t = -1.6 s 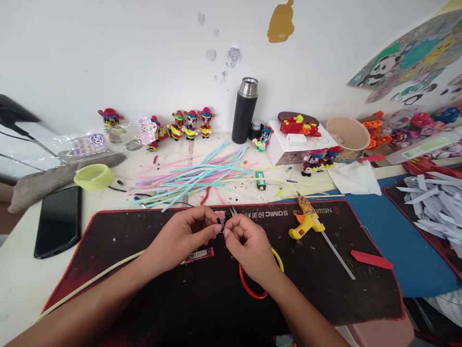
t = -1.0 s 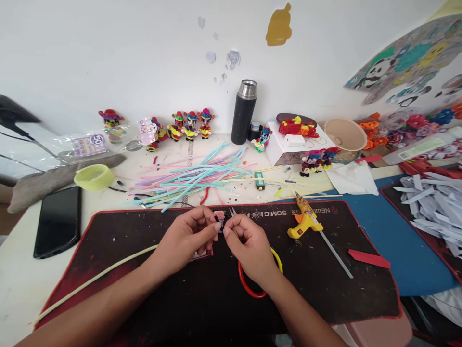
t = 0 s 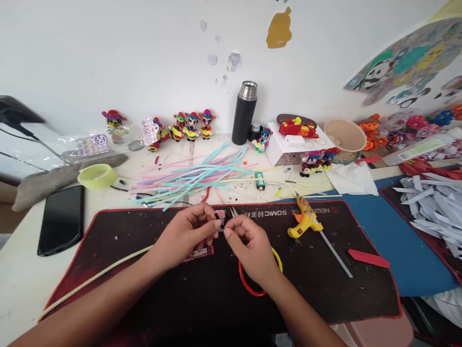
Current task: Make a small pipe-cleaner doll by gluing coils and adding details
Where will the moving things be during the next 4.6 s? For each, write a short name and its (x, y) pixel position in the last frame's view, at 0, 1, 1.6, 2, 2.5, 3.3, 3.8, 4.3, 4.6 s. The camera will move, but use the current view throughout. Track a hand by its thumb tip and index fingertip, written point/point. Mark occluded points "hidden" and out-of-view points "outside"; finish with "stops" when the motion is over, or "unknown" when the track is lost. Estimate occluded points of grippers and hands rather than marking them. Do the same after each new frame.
left hand: (226, 220)/(216, 225) (223, 235)/(214, 239) (224, 236)/(217, 236) (225, 227)/(215, 228) (223, 231)/(215, 234) (223, 232)/(219, 235) (225, 229)/(216, 233) (217, 232)/(211, 242) (221, 231)/(213, 239)
right hand: (225, 229)/(228, 235) (224, 240)/(228, 242) (224, 231)/(228, 237) (225, 227)/(227, 233) (224, 228)/(227, 234) (223, 234)/(227, 238) (225, 228)/(228, 234) (219, 241)/(223, 243) (221, 236)/(225, 240)

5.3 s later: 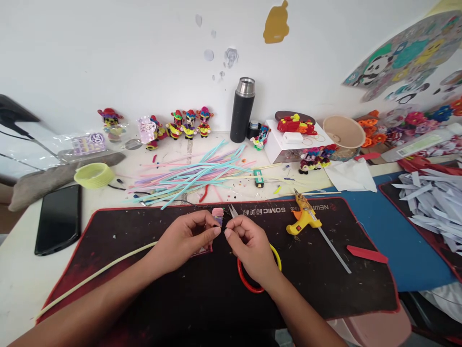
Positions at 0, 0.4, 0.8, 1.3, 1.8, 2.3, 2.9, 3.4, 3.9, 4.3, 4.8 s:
small black pipe-cleaner piece: (222, 228) (220, 230) (223, 233) (222, 232) (221, 231) (220, 234) (221, 234) (209, 223) (189, 199) (190, 207) (196, 212)
pink lighter: (201, 251) (201, 251) (201, 251) (201, 251) (201, 251) (201, 251) (201, 251) (201, 251) (201, 251) (189, 253) (221, 248)
left hand: (226, 228)/(216, 235) (220, 233)/(215, 240) (220, 235)/(214, 240) (221, 236)/(213, 241) (222, 232)/(214, 241) (223, 234)/(214, 243) (225, 236)/(214, 244) (211, 220)/(203, 230) (187, 198)/(180, 210) (190, 205)/(182, 217) (198, 208)/(190, 221)
right hand: (224, 230)/(227, 234) (219, 239)/(224, 242) (223, 232)/(227, 238) (229, 224)/(227, 229) (223, 230)/(225, 237) (221, 235)/(225, 240) (221, 232)/(225, 240) (237, 229)/(238, 237) (239, 238)/(246, 255) (193, 258)/(199, 249) (212, 242)/(221, 249)

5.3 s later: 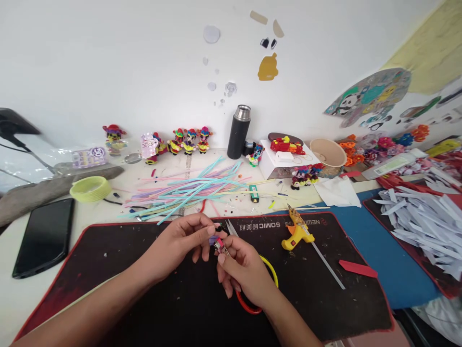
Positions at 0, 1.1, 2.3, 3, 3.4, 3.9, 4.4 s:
pink lighter: (222, 252) (234, 242) (228, 232) (228, 235) stops
left hand: (219, 226)/(214, 239) (218, 216)/(217, 226) (220, 220)/(215, 235) (222, 226)/(219, 239) stops
right hand: (216, 250)/(218, 255) (227, 228)/(228, 237) (216, 227)/(227, 248) (216, 234)/(225, 249) stops

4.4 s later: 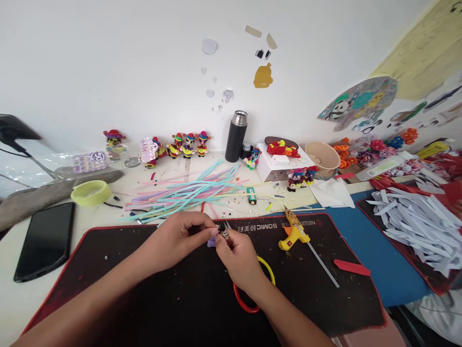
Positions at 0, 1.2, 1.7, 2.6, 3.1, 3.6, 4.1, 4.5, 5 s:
small black pipe-cleaner piece: (220, 229) (218, 234) (218, 237) (217, 239) (217, 240) (217, 239) (218, 238) (215, 241) (214, 248)
pink lighter: (226, 238) (226, 239) (225, 240) (221, 246) (223, 244) (222, 245) (228, 244) (238, 239) (234, 246)
left hand: (217, 229)/(215, 240) (219, 234)/(214, 245) (220, 237)/(212, 250) (220, 241)/(207, 251) (218, 240)/(207, 253) (219, 239)/(206, 252) (219, 235)/(211, 248) (212, 240)/(206, 251) (216, 245)/(206, 257)
right hand: (216, 237)/(226, 251) (215, 241)/(223, 253) (215, 242)/(224, 253) (211, 247)/(221, 257) (214, 246)/(223, 255) (213, 246)/(222, 256) (215, 243)/(223, 255) (224, 241)/(225, 243) (216, 249)/(216, 249)

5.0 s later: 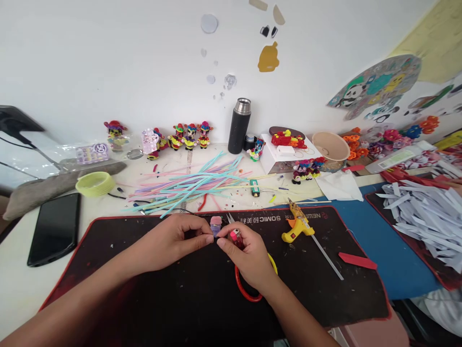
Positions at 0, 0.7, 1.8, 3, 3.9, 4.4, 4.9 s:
small black pipe-cleaner piece: (216, 239) (202, 229) (210, 237) (218, 239) (218, 242) (218, 238) (217, 238)
pink lighter: (236, 237) (201, 259) (204, 263) stops
left hand: (218, 236)/(207, 248) (202, 227)/(197, 238) (206, 237)/(203, 247) (215, 238)/(217, 242) (215, 239)/(217, 244) (214, 235)/(217, 236) (213, 237)/(215, 241)
right hand: (218, 240)/(218, 239) (188, 270)/(190, 258) (212, 235)/(213, 241) (217, 237)/(220, 245) (218, 238)/(221, 248) (218, 234)/(223, 244) (219, 235)/(220, 239)

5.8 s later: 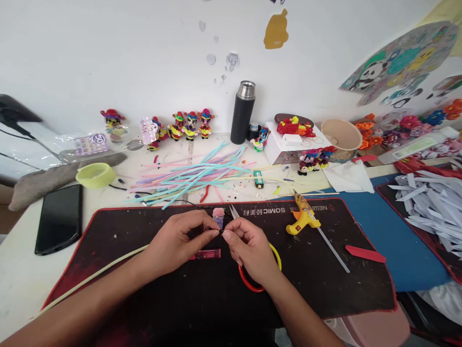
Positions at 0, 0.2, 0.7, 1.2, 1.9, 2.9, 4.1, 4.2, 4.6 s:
small black pipe-cleaner piece: (221, 232) (221, 233) (223, 233) (225, 232) (221, 230) (222, 230) (225, 233) (223, 230) (217, 219)
left hand: (217, 231)/(217, 236) (218, 231)/(218, 237) (221, 232)/(222, 237) (223, 230)/(222, 236) (217, 229)/(220, 234) (218, 228)/(218, 233) (221, 231)/(218, 239) (220, 228)/(216, 236) (214, 219)/(211, 228)
right hand: (223, 230)/(226, 237) (223, 230)/(226, 237) (223, 232)/(226, 239) (226, 229)/(229, 238) (223, 224)/(226, 234) (224, 224)/(227, 232) (227, 228)/(228, 235) (229, 225)/(231, 233) (245, 252)/(247, 245)

